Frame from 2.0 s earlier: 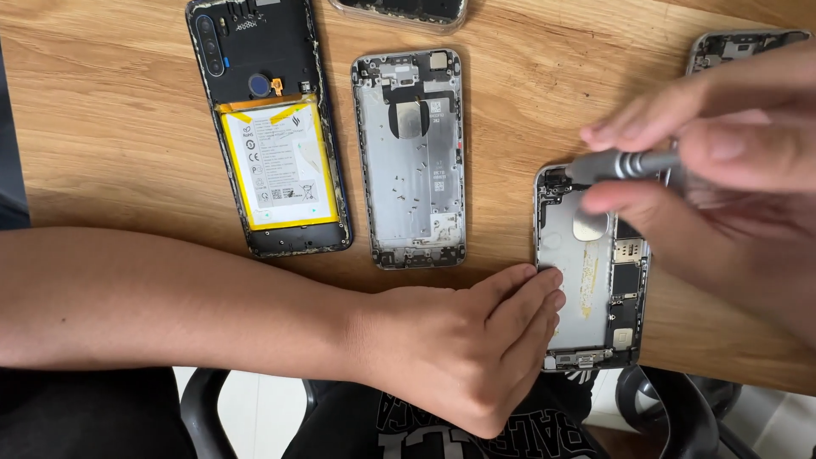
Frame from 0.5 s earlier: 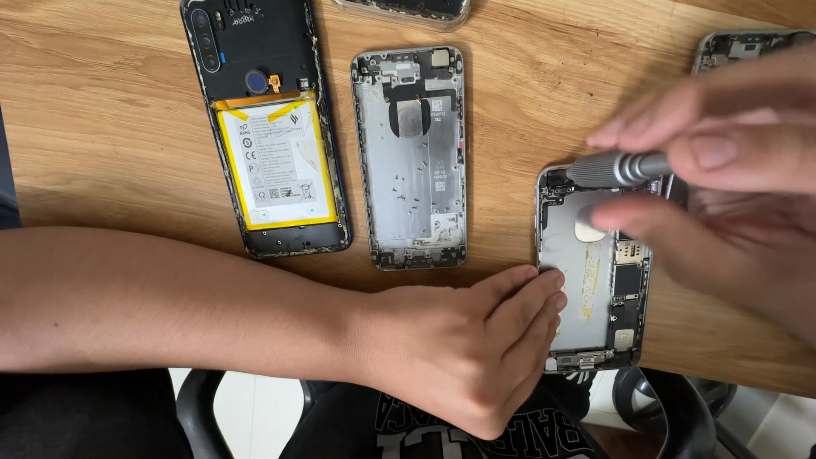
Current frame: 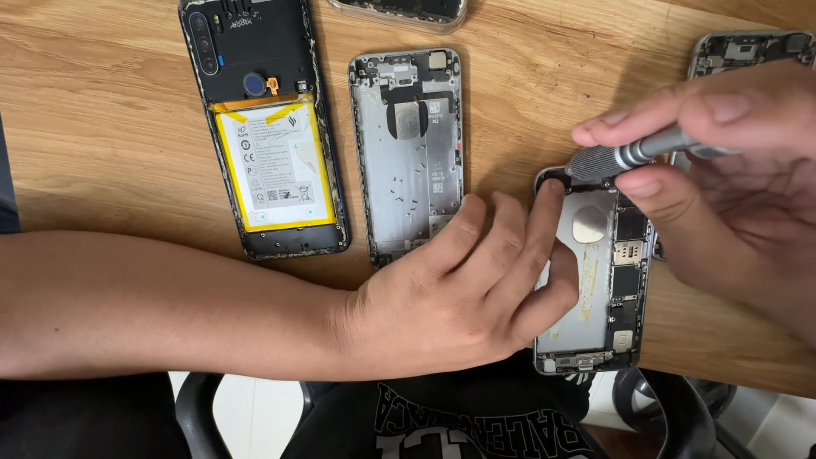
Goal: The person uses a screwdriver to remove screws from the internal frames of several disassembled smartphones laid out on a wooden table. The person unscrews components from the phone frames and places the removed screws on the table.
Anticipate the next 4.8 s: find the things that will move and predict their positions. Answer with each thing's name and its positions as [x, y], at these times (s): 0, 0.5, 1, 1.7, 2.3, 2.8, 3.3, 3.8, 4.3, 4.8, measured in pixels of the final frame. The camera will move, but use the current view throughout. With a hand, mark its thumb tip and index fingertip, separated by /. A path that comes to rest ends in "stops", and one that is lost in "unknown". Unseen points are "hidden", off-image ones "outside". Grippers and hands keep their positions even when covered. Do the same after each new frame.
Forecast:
silver precision screwdriver: [627, 156] [623, 172] [625, 167] [632, 166] [639, 166] [666, 150] [731, 100] [736, 81] [691, 98] [643, 167]
left hand: [544, 270]/[546, 250] [541, 274]/[548, 249] [538, 282]/[546, 244] [544, 280]/[550, 243] [543, 278]/[548, 244] [541, 274]/[547, 246] [552, 226]/[551, 219] [578, 192]/[531, 213] [429, 183]/[408, 137] [398, 167]/[383, 167]
right hand: [627, 164]/[673, 112] [625, 204]/[653, 155] [661, 188]/[679, 147] [666, 183]/[686, 149] [647, 191]/[619, 151] [657, 151]/[645, 137] [761, 103]/[711, 60] [777, 66]/[728, 39] [682, 98]/[674, 69] [623, 173]/[625, 155]

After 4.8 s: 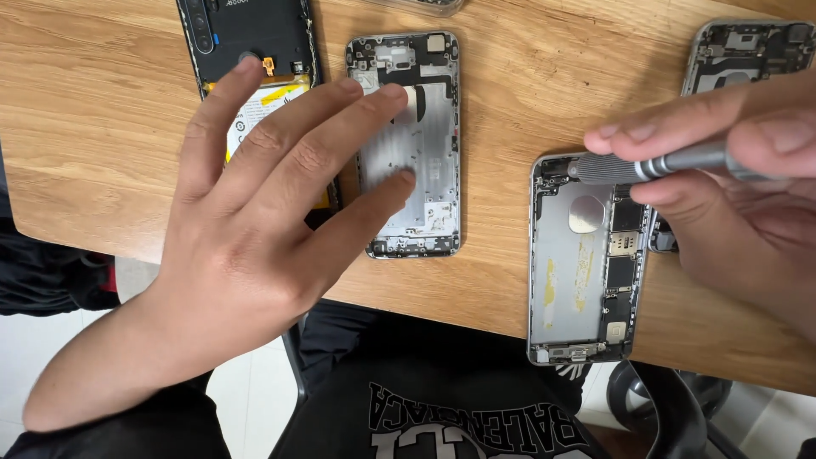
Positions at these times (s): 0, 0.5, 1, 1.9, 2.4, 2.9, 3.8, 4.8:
silver precision screwdriver: [644, 167] [655, 166] [695, 146] [588, 209] [815, 136] [681, 170] [649, 193] [675, 201]
left hand: [404, 162]/[389, 162] [375, 148]/[390, 170] [457, 324]/[459, 304] [529, 386]/[564, 334] [526, 379]/[546, 321] [563, 382]/[570, 328] [556, 346]/[572, 294] [510, 209]/[526, 192]
right hand: [624, 173]/[626, 155] [746, 148]/[640, 151] [697, 144]/[678, 107] [595, 256]/[605, 153] [744, 154]/[769, 85] [732, 143]/[647, 156] [691, 190]/[610, 180] [636, 230]/[620, 179]

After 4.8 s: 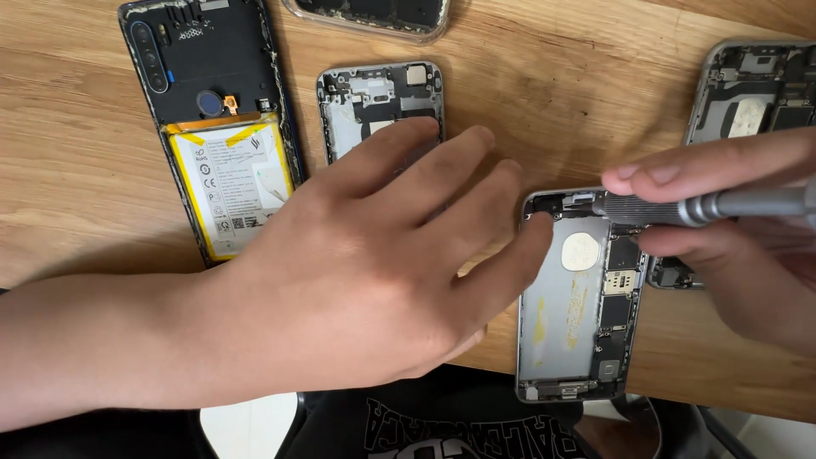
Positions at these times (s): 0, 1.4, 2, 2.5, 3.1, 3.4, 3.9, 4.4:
silver precision screwdriver: [689, 210] [665, 217] [710, 188] [702, 105] [695, 105] [744, 154] [746, 204] [728, 220]
small black bracket: [548, 204] [557, 204] [566, 207] [578, 252] [574, 251] [579, 244] [571, 248] [572, 248]
left hand: [506, 242]/[525, 220] [508, 211]/[521, 202] [523, 204]/[529, 199] [562, 268]/[570, 228] [561, 249]/[558, 249] [554, 231]/[546, 243] [555, 238]/[558, 233] [554, 243]/[555, 244]
right hand: [645, 239]/[628, 186] [751, 190]/[628, 193] [671, 213]/[676, 163] [714, 109]/[663, 73] [712, 103]/[661, 74] [756, 170]/[708, 103] [718, 232]/[720, 163] [691, 252]/[682, 193]

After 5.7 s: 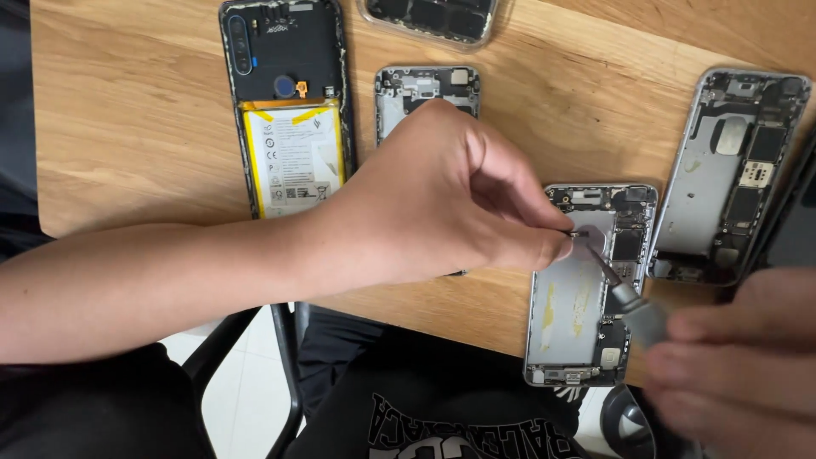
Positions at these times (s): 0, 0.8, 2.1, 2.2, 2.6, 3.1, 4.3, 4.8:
silver precision screwdriver: hidden [593, 342] [614, 335] [614, 335] [620, 325] [585, 328] hidden [697, 190]
small black bracket: [573, 233] [560, 246] [554, 232] [554, 231] [522, 217] [498, 241] hidden hidden
left hand: [567, 256]/[565, 250] [558, 261]/[559, 253] [547, 243]/[585, 224] [541, 242]/[586, 215] [537, 237]/[522, 237] [481, 255]/[449, 267] [547, 187]/[537, 204] [573, 227]/[563, 192]

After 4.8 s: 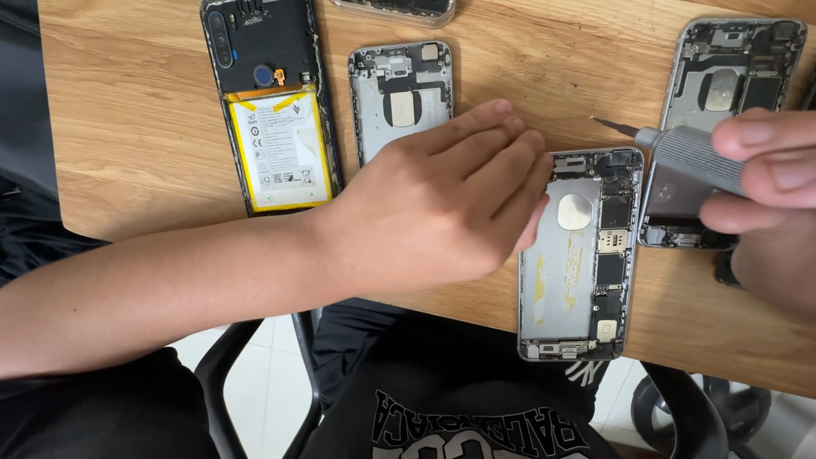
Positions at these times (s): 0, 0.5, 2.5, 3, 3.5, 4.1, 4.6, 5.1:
silver precision screwdriver: [714, 163] [723, 162] [722, 174] [754, 156] [730, 135] [621, 225] [473, 181] [461, 170]
left hand: [551, 195]/[541, 161] [489, 229]/[544, 188] [563, 211]/[576, 141] [499, 166]/[485, 166] [404, 131]/[395, 136] [373, 311]/[369, 267] [352, 336]/[343, 295] [353, 326]/[344, 289]
right hand: [722, 222]/[730, 203] [770, 217]/[763, 132] [722, 195]/[753, 150] [782, 179]/[774, 118] [717, 176]/[723, 120] [671, 246]/[591, 208] [458, 208]/[450, 149] unknown

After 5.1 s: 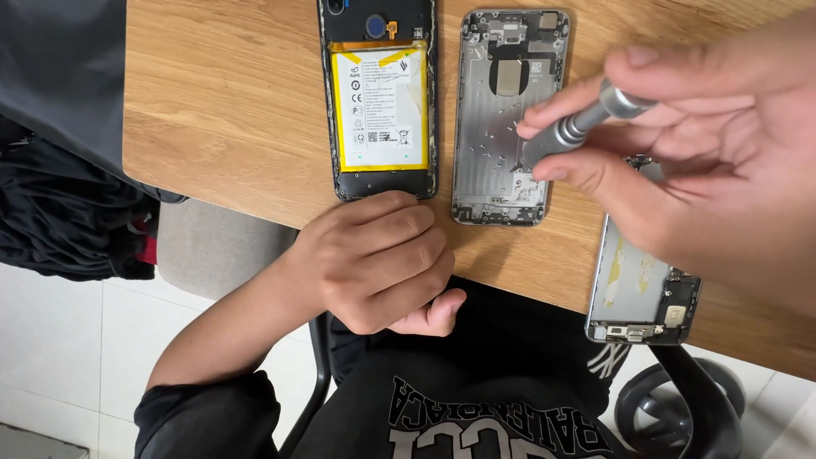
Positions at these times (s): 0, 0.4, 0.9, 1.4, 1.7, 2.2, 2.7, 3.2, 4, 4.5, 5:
silver precision screwdriver: [594, 143] [583, 134] [570, 124] [763, 91] [790, 113] [782, 125] [808, 131] outside [794, 268] [790, 269] outside
left hand: [463, 292]/[442, 258] [462, 291]/[442, 259] [457, 295]/[438, 263] [587, 250]/[584, 200] [628, 249]/[632, 215] [611, 231]/[620, 230] [538, 172]/[541, 153] [754, 262]/[789, 221] [739, 270]/[762, 251] [737, 265]/[749, 256] [724, 283]/[726, 247]

